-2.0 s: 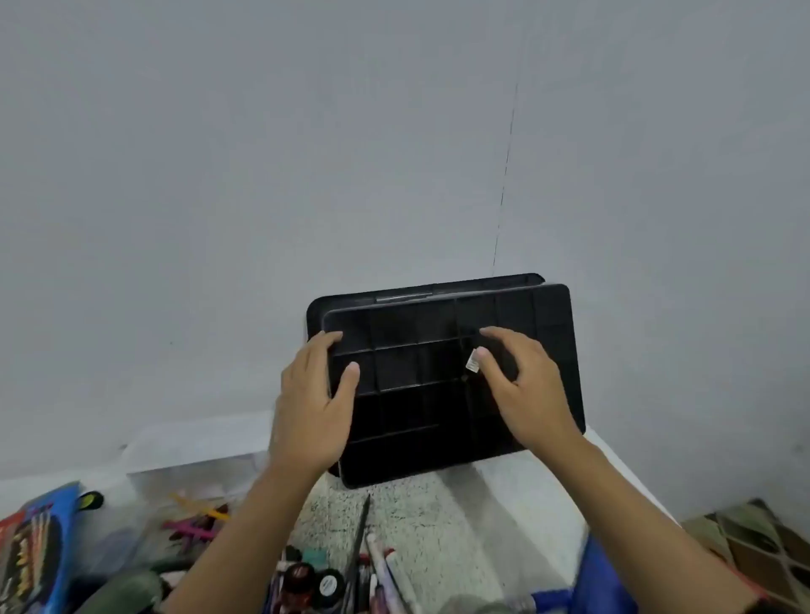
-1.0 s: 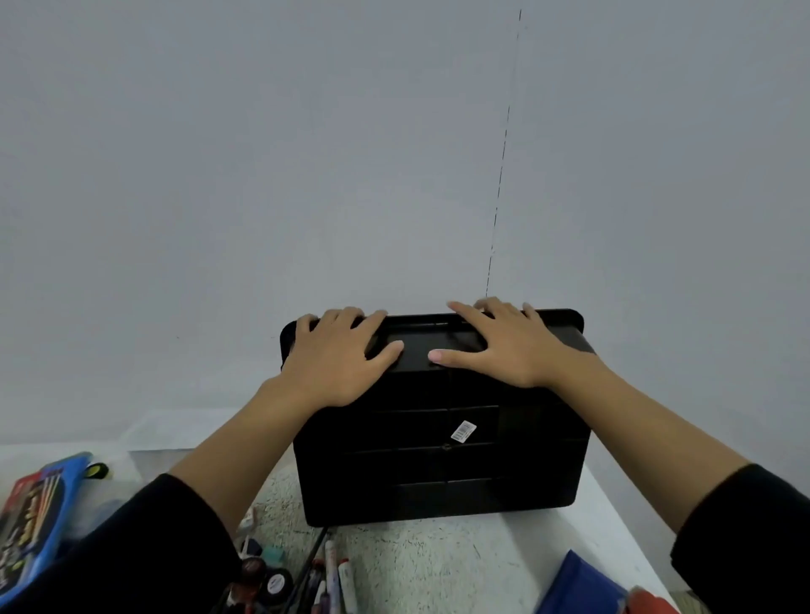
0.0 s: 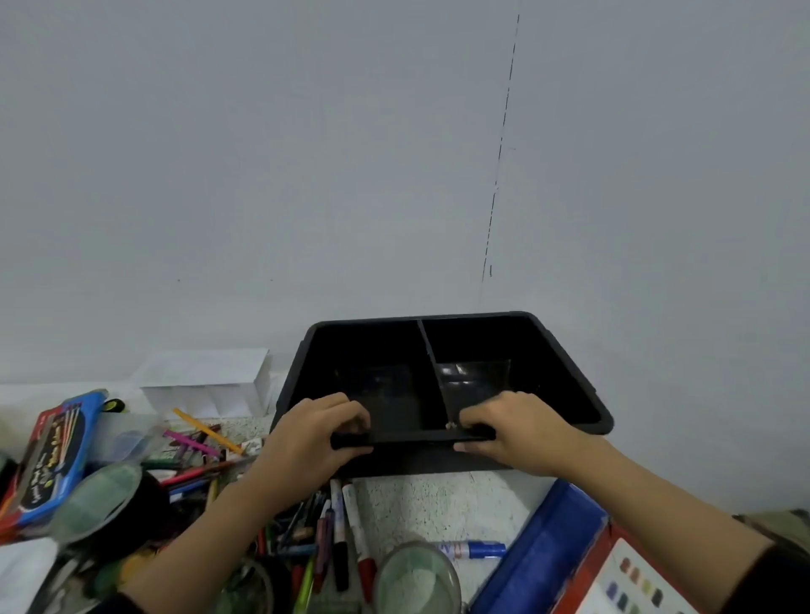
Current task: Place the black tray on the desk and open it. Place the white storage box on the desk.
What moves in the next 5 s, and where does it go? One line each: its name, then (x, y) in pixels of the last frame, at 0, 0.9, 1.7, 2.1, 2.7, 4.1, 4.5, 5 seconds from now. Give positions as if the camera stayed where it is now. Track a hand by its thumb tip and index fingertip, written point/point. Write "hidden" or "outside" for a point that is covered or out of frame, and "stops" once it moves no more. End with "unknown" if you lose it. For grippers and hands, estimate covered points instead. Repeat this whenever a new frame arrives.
black two-compartment tray: (440, 390) (441, 391) (444, 393) (443, 391) (442, 393) (418, 388) stops
white storage box: (206, 381) (206, 381) (206, 381) (206, 381) (206, 381) (190, 373) (187, 359) (221, 359)
bunch of markers and pens: (335, 538) (335, 538) (351, 554) (343, 581) (329, 568) hidden hidden hidden
left hand: (373, 452)/(366, 432) (306, 503)/(295, 507) (356, 534)/(337, 532) (384, 533)/(398, 493) (319, 484)/(316, 502) (148, 367)/(144, 378) (149, 322)/(165, 317) (174, 335)/(180, 303)
right hand: (452, 444)/(472, 437) (364, 467)/(367, 451) (365, 453)/(365, 441) (366, 451)/(370, 443) (333, 455)/(356, 455) (189, 390)/(203, 357) (166, 344)/(205, 318) (236, 357)/(239, 320)

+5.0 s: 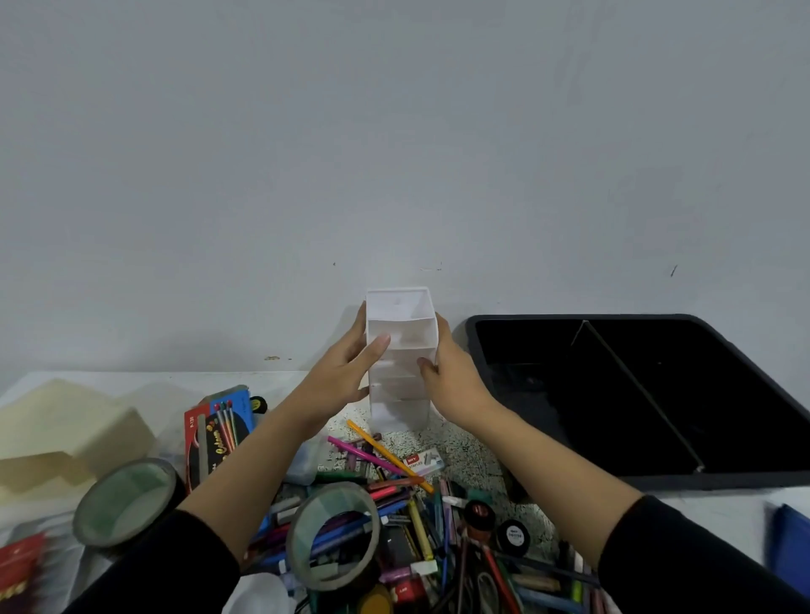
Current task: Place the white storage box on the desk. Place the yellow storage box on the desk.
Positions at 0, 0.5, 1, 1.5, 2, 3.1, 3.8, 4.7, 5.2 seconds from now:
yellow storage box: (66, 441) (66, 441) (66, 441) (66, 441) (45, 426) (287, 341) (303, 364) stops
blue and red watercolor box: (221, 441) (221, 441) (221, 441) (221, 441) (221, 441) (221, 441) (225, 502) stops
left hand: (391, 334)/(378, 294) (401, 332)/(387, 295) (238, 375)/(256, 395) outside outside (252, 319)/(267, 302) (262, 408)/(254, 414) (225, 433)/(222, 430) (217, 430)/(221, 407)
right hand: (424, 357)/(420, 313) (423, 356)/(430, 321) (335, 371)/(342, 382) (80, 434)/(90, 402) (79, 431)/(76, 378) (288, 363)/(313, 336) (323, 395)/(327, 397) (250, 457)/(277, 455) (236, 505)/(256, 473)

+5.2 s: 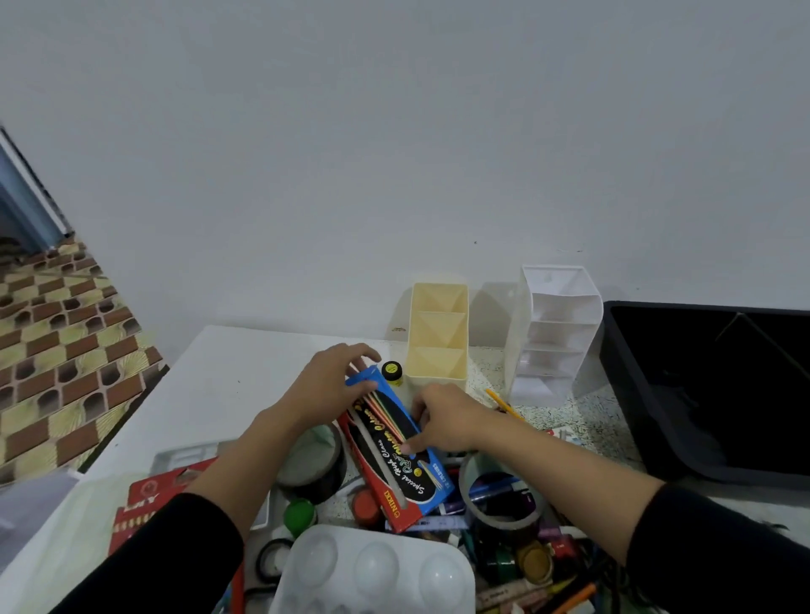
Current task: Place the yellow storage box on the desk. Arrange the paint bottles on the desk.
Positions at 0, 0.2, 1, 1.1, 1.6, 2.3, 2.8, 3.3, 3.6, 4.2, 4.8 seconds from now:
blue and red watercolor box: (394, 446) (385, 421) (248, 362) (243, 369) (268, 388) (256, 395) (256, 395) (256, 395) (256, 395) (256, 395) (264, 398)
clear plastic case: (335, 398) (335, 398) (335, 398) (335, 398) (335, 398) (345, 378) (351, 412) (358, 476) (360, 503) (437, 475) (328, 380)
yellow paint bottle: (392, 372) hidden hidden hidden hidden (369, 336) (422, 339) (439, 434) (448, 461) (554, 446) hidden
left hand: (378, 384)/(380, 364) (374, 340)/(376, 325) (243, 327)/(252, 319) (239, 334)/(246, 330) (284, 367)/(304, 351) (321, 371)/(338, 333) (316, 308)/(302, 359) (282, 401)/(288, 450) (268, 425)/(281, 471) (360, 385)/(362, 429) (271, 354)/(284, 384)
right hand: (400, 449)/(411, 425) (396, 417)/(408, 405) (342, 392)/(352, 396) (338, 383)/(346, 386) (386, 369)/(370, 362) (376, 335)/(368, 332) (435, 338)/(435, 328) (430, 438)/(421, 426) (433, 477)/(422, 451) (500, 448)/(505, 441) (384, 420)/(394, 334)

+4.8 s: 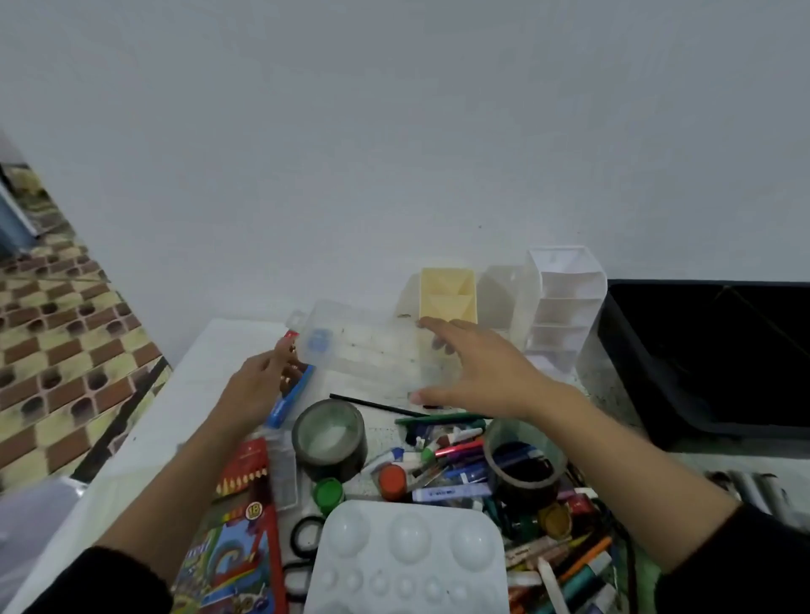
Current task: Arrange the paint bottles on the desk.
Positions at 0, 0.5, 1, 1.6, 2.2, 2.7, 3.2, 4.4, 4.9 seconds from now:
blue and red watercolor box: (286, 382) (276, 347) (264, 348) (255, 357) stops
clear plastic case: (373, 351) (312, 331) (314, 359) (326, 351) stops
yellow paint bottle: hidden hidden hidden (382, 351) (392, 358) (390, 353) (398, 355) stops
blue paint bottle: (429, 396) (429, 396) (429, 396) (429, 396) (429, 404) (395, 360) (390, 365) (397, 376) (397, 376)
orange paint bottle: (392, 481) (392, 481) (392, 481) (392, 481) (392, 481) (392, 481) (392, 481) (391, 477) (369, 405)
purple paint bottle: (415, 433) (415, 433) (415, 433) (415, 433) (415, 433) (415, 433) (415, 433) (415, 426) (417, 387)
left hand: (290, 340)/(303, 370) (269, 376)/(271, 348) (251, 374)/(262, 353) (337, 356)/(343, 357) (393, 360)/(404, 344) (388, 361)/(400, 349) (372, 354)/(387, 337) (398, 479)/(379, 463) (377, 401)/(382, 392)
right hand: (410, 394)/(413, 314) (344, 365)/(353, 308) (359, 385)/(354, 337) (404, 348)/(400, 353) (424, 406)/(410, 389) (394, 366)/(397, 357) (397, 363)/(400, 365) (410, 434)/(414, 423) (407, 390)/(405, 377)

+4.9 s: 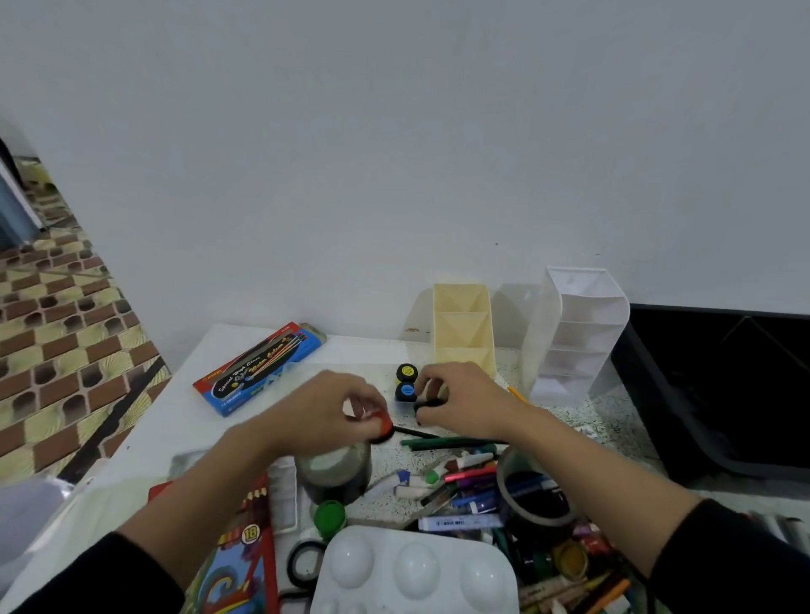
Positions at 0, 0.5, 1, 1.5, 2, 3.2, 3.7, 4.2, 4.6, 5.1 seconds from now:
orange paint bottle: (378, 425) (370, 385) (378, 390) (348, 367) (359, 373) stops
purple paint bottle: (428, 408) (396, 356) (394, 361) (387, 368) stops
green paint bottle: (330, 518) (330, 518) (330, 518) (330, 518) (330, 518) (330, 518) (330, 518) (325, 517) (327, 519) (386, 422)
left hand: (387, 422)/(393, 412) (376, 388)/(371, 374) (381, 395)/(378, 385) (364, 378)/(353, 364) (370, 391)/(368, 369) (364, 387)/(374, 367) (323, 443)/(338, 419) (305, 420)/(325, 410) (307, 418)/(323, 409) (322, 400)/(329, 405)
right hand: (418, 411)/(416, 397) (392, 361)/(387, 343) (392, 367)/(385, 353) (388, 372)/(382, 366) (390, 372)/(397, 382) (382, 383)/(385, 386) (356, 477)/(359, 483) (313, 507)/(341, 504) (313, 538)/(315, 517) (368, 433)/(374, 426)

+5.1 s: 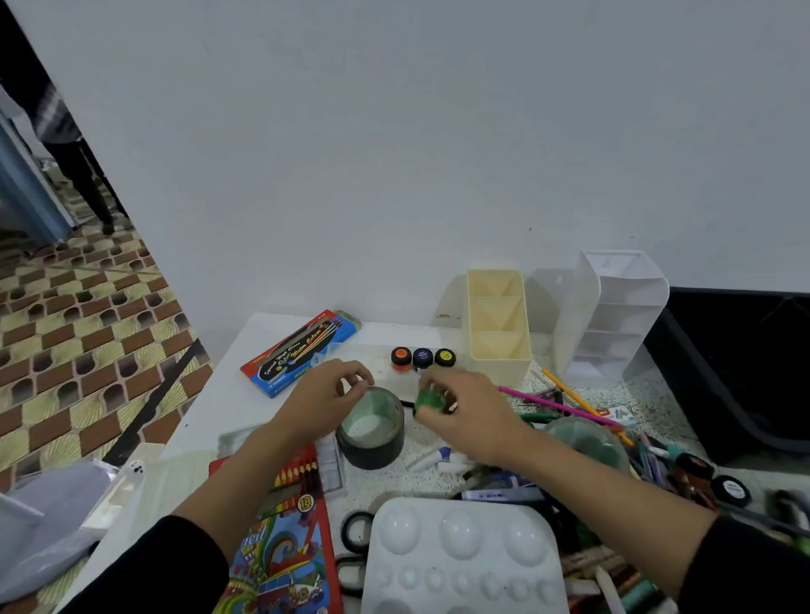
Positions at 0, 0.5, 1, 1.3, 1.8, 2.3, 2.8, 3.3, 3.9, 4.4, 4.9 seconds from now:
green paint bottle: (430, 400) (424, 357) (417, 364) (420, 366) (420, 369) stops
brown paint bottle: (694, 468) (694, 468) (694, 468) (694, 468) (694, 468) (694, 468) (695, 468) (697, 468) (682, 442) (589, 368) (376, 351)
white-labelled paint bottle: (730, 490) (730, 490) (730, 490) (730, 490) (730, 490) (730, 490) (731, 490) (733, 490) (740, 476) (680, 403) (456, 351)
left hand: (366, 381)/(373, 385) (402, 353)/(409, 341) (403, 355)/(409, 350) (403, 356)/(408, 350) (404, 356)/(412, 343) (409, 354)/(414, 340) (606, 407)/(612, 407) (728, 475)/(703, 447) (726, 458)/(703, 441) (627, 382)/(618, 356) (387, 360)/(387, 338)
right hand: (417, 409)/(421, 403) (420, 364)/(418, 341) (413, 365)/(403, 354) (416, 371)/(407, 363) (419, 363)/(421, 366) (433, 359)/(427, 360) (660, 367)/(658, 381) (759, 502)/(758, 500) (757, 487)/(756, 483) (697, 415)/(674, 395) (457, 353)/(458, 355)

